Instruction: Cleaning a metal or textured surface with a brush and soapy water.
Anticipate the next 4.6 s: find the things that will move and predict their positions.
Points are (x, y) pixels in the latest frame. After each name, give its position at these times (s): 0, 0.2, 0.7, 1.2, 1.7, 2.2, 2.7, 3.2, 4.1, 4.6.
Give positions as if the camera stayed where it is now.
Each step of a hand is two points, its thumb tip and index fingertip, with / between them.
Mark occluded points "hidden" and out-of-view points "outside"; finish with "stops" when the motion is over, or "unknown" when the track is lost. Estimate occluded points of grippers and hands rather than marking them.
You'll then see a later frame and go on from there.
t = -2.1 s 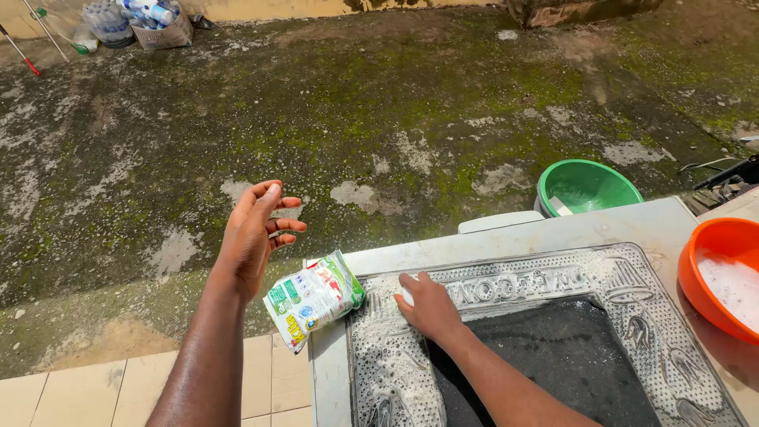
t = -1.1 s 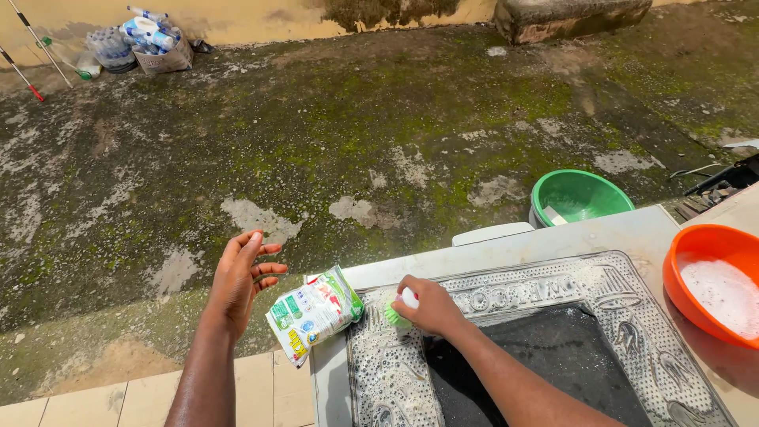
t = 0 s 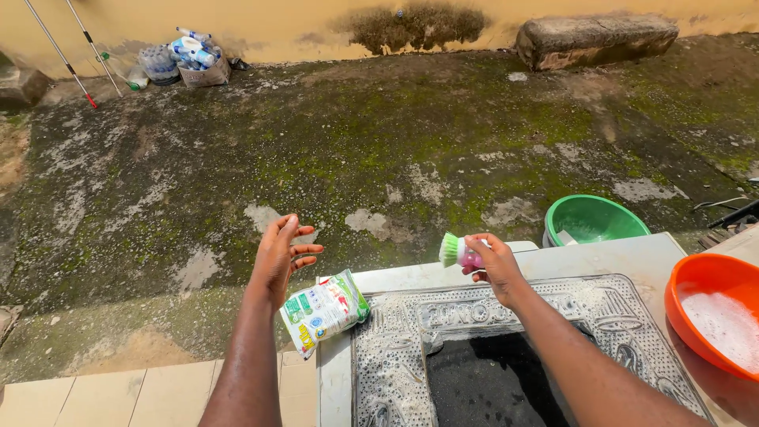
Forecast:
green-bristled pink and white scrub brush: (460, 251) (455, 250) (453, 236) (451, 236) (472, 235) (576, 214) (746, 248) outside outside outside
white and green detergent bag: (324, 311) (324, 311) (324, 311) (332, 298) (337, 289) (413, 232) (594, 207) (695, 228) (637, 252) (645, 259)
left hand: (293, 218)/(298, 219) (281, 228)/(286, 230) (291, 285)/(272, 284) (320, 305)/(302, 306) (327, 290)/(326, 286) (367, 238)/(366, 233) (515, 214)/(514, 210) (608, 235)/(600, 233) (561, 247)/(543, 248) (536, 227)/(516, 225)
right hand: (469, 239)/(466, 243) (464, 237)/(461, 241) (464, 221)/(459, 225) (462, 220)/(457, 226) (486, 222)/(480, 227) (598, 204)/(587, 208) outside/(757, 244) outside outside outside

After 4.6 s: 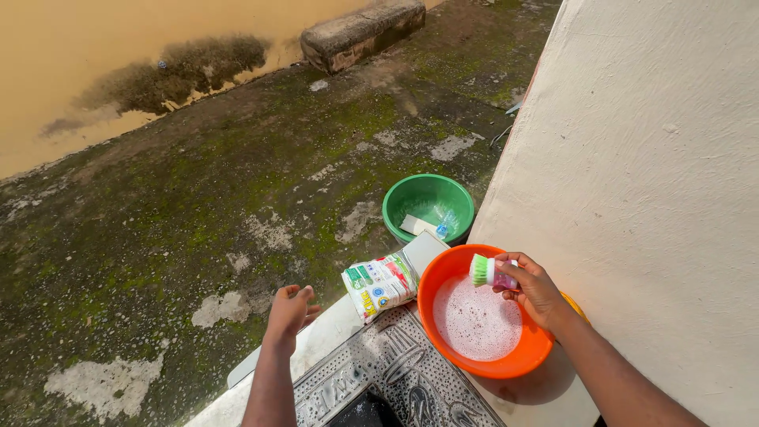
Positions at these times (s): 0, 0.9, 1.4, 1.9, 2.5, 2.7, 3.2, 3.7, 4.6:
green-bristled pink and white scrub brush: (493, 273) (485, 285) (489, 287) (484, 297) (447, 265) (372, 299) outside outside outside
left hand: (308, 289)/(298, 289) (161, 279)/(214, 250) (173, 284)/(226, 255) (168, 327)/(219, 288) outside/(144, 365) outside outside outside outside
right hand: (499, 264)/(496, 261) (489, 287)/(489, 262) (489, 291)/(495, 268) (487, 290)/(491, 277) (457, 247)/(452, 254) (376, 282)/(375, 281) outside outside outside

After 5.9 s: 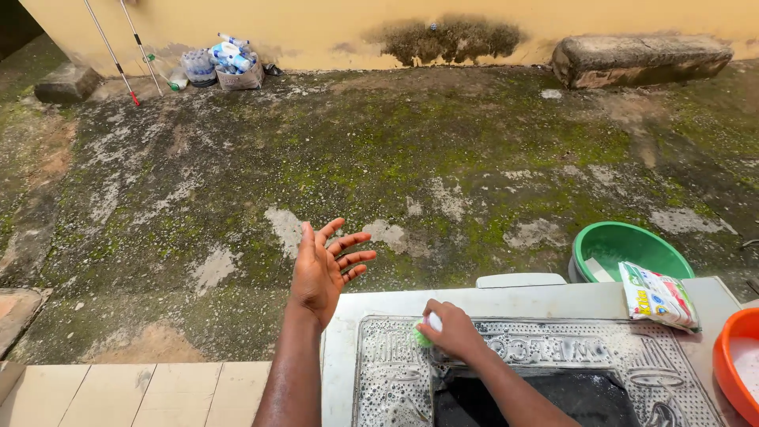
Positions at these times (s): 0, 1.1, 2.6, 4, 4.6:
green-bristled pink and white scrub brush: (428, 329) outside (452, 303) (400, 338) (434, 311)
left hand: (304, 224)/(342, 220) outside (324, 249)/(358, 241) (260, 240)/(301, 234) (277, 236)/(318, 231)
right hand: (419, 328)/(428, 318) outside (449, 300)/(458, 296) (403, 352)/(401, 331) (432, 327)/(435, 305)

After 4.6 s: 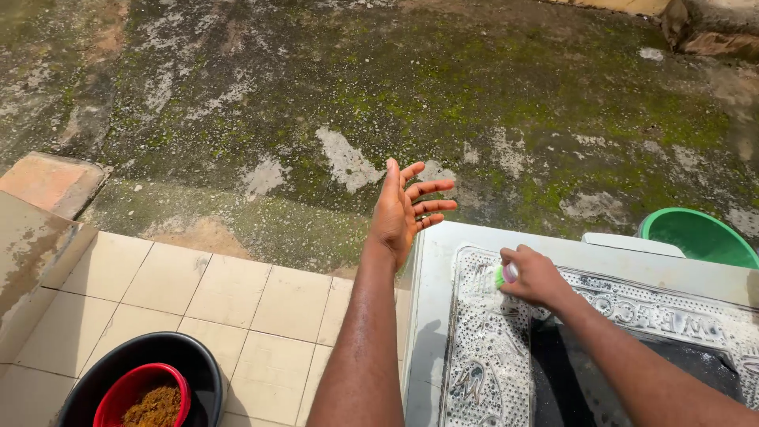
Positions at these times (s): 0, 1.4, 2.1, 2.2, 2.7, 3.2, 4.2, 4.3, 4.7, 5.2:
green-bristled pink and white scrub brush: (506, 275) (465, 293) (472, 279) (491, 284) (590, 304) (604, 316) (518, 296) (494, 293) (493, 295) (619, 318)
left hand: (390, 161)/(421, 165) (395, 177)/(428, 182) (382, 178)/(413, 182) (380, 178)/(410, 182) (415, 180)/(443, 190) (527, 194)/(536, 205) (492, 172)/(506, 178) (462, 169)/(483, 174) (424, 152)/(455, 157) (420, 158)/(450, 165)
right hand: (501, 290)/(508, 270) (460, 302)/(466, 282) (471, 287)/(480, 265) (484, 292)/(494, 272) (570, 306)/(594, 298) (596, 323)/(609, 300) (516, 308)/(521, 285) (495, 304)/(500, 281) (492, 302)/(495, 279) (597, 320)/(621, 308)

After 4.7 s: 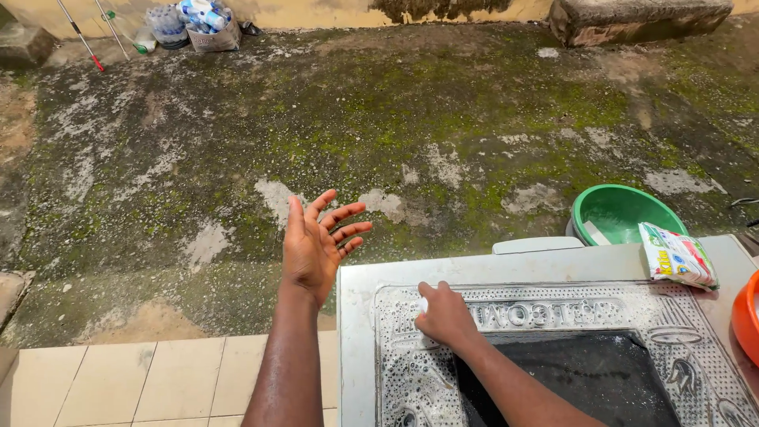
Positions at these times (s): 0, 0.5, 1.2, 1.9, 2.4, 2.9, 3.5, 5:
green-bristled pink and white scrub brush: (425, 306) (538, 293) (482, 297) outside outside (751, 343) outside outside
left hand: (290, 197)/(335, 190) (291, 202)/(334, 198) (306, 220)/(344, 218) (684, 194)/(686, 214) (717, 198)/(710, 218) (707, 201)/(706, 219) (707, 203)/(707, 223) (432, 328)/(453, 315)
right hand: (425, 314)/(423, 290) (524, 302)/(541, 284) (466, 298)/(478, 286) outside/(756, 319) (714, 326)/(717, 325) (705, 349)/(704, 341) (735, 356)/(730, 346) (660, 389)/(663, 371)

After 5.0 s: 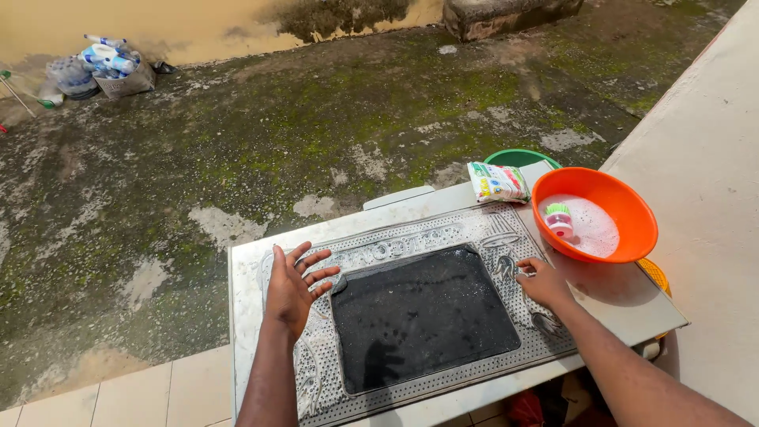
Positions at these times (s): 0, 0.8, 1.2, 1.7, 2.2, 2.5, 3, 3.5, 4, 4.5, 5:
left hand: (274, 247)/(310, 244) (245, 302)/(271, 299) (281, 334)/(255, 335) (287, 342)/(257, 342) (285, 348)/(252, 346) (286, 348)/(254, 346) (269, 347)/(249, 354) (251, 377)/(251, 371) (248, 381)/(248, 374) (252, 373)/(249, 371) (258, 369)/(249, 360)
right hand: (518, 279)/(521, 266) (535, 285)/(534, 266) (545, 284)/(551, 266) (550, 285)/(556, 266) (549, 284)/(554, 268) (534, 282)/(546, 269) (534, 280)/(544, 271) (525, 270)/(535, 261) (510, 260)/(521, 250) (513, 266)/(526, 253) (510, 268)/(526, 255)

